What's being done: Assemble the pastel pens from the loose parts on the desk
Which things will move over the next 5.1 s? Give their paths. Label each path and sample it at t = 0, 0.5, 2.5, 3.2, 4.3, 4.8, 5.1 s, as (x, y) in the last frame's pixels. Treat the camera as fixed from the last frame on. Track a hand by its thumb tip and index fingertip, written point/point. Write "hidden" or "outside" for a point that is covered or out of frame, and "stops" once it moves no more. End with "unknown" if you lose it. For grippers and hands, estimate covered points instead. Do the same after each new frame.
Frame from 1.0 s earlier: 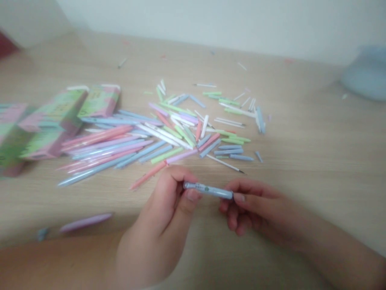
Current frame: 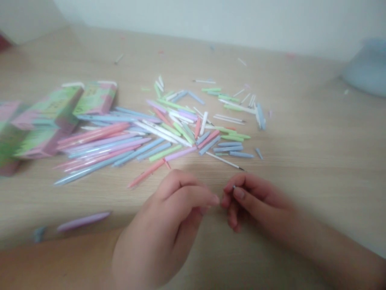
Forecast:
light blue pen barrel: (200, 195) (201, 196) (194, 198) (187, 220) hidden hidden hidden
small blue pen plunger: (234, 188) (233, 195) hidden hidden hidden (242, 215) (236, 215)
left hand: (194, 203)/(217, 200) (191, 202)/(210, 202) (197, 210)/(209, 200) (202, 222)/(214, 214) (212, 224)/(222, 218) (213, 215)/(216, 220) (215, 218)/(217, 223)
right hand: (232, 189)/(226, 194) (230, 196)/(223, 201) (214, 237)/(215, 243) (227, 216)/(226, 219) (224, 220)/(225, 224) (230, 236)/(226, 187) (217, 230)/(221, 174)

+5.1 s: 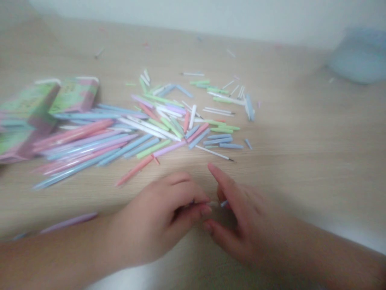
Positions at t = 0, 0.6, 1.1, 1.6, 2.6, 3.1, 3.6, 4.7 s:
small blue pen plunger: (224, 204) (217, 205) (222, 216) (224, 214) (221, 210) (219, 211) (218, 214) (191, 237)
left hand: (204, 208)/(207, 213) (206, 214)/(202, 222) (202, 207)/(209, 226) (198, 208)/(202, 221) (199, 201)/(203, 212) (200, 204)/(204, 214) (197, 206)/(202, 218) (186, 161)/(183, 169)
right hand: (208, 220)/(209, 165) (204, 221)/(212, 161) (229, 248)/(200, 182) (238, 249)/(203, 191) (231, 227)/(227, 210) (228, 231)/(230, 209) (223, 233)/(214, 210) (208, 284)/(191, 270)

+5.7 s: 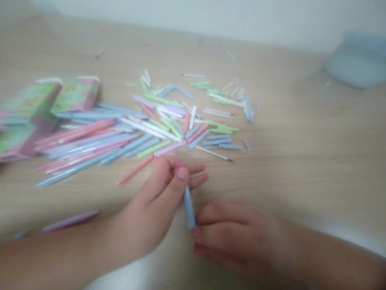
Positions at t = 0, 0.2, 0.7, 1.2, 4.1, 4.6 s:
light blue pen barrel: (189, 205) (196, 203) (257, 200) (223, 194) hidden hidden
left hand: (185, 166)/(188, 173) (192, 173)/(192, 176) (200, 203)/(206, 183) (207, 219)/(215, 183) unknown
right hand: (202, 252)/(192, 246) (206, 243)/(205, 234) (270, 209)/(253, 193) (231, 193)/(225, 189) (213, 97)/(211, 93) (200, 111)/(200, 112)

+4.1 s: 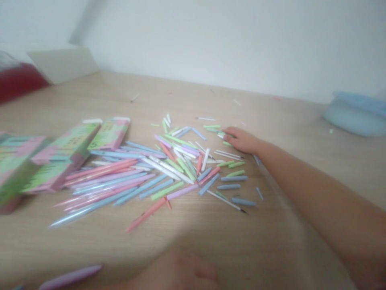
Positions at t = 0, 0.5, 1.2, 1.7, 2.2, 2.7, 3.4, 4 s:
light blue pen barrel: hidden hidden hidden (203, 267) (207, 271) (209, 288) stops
white ink refill: hidden hidden hidden (246, 271) (239, 279) outside stops
light blue tapered pen tip section: (244, 202) (244, 202) (244, 202) (244, 202) (244, 202) (244, 202) (241, 206) (241, 211)
right hand: (222, 138)/(221, 133) (212, 152)/(211, 152) (212, 145)/(213, 146) (276, 277)/(271, 278) outside outside/(253, 261) (246, 210)/(237, 206) (241, 217)/(234, 207)

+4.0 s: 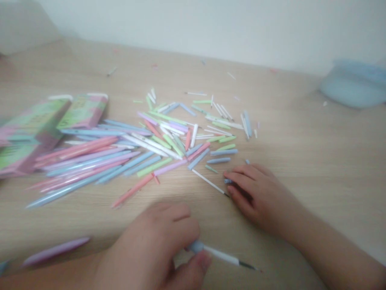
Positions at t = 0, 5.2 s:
white ink refill: (227, 258) (225, 250)
light blue tapered pen tip section: (230, 182) (256, 163)

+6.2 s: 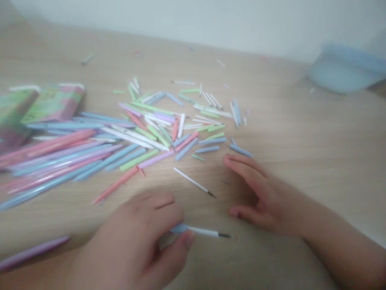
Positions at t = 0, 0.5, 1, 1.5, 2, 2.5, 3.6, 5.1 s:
light blue pen barrel: (179, 230) (178, 231) (176, 223) (175, 224) (179, 225) (183, 223) (176, 227) (186, 225)
white ink refill: (208, 233) (208, 236) (203, 223) (202, 223) (202, 225) (203, 220) (199, 225) hidden
light blue tapered pen tip section: (242, 151) (242, 151) (242, 151) (242, 151) (242, 151) (242, 151) (234, 161) (206, 221)
tiny metal spring: (225, 182) (227, 198) (228, 216) (227, 222) (220, 225) hidden (216, 225) hidden
left hand: (186, 231)/(173, 246) (184, 234)/(172, 247) (179, 224)/(172, 234) (180, 226)/(171, 235) (181, 227)/(171, 234) (184, 226)/(186, 217) (183, 225)/(174, 238) (187, 228)/(183, 229)
right hand: (230, 208)/(223, 162) (226, 185)/(224, 186) (231, 219)/(233, 222) (231, 227)/(237, 232) (225, 235)/(228, 237) (220, 227)/(219, 234) (235, 169)/(232, 168) (209, 225)/(213, 228)

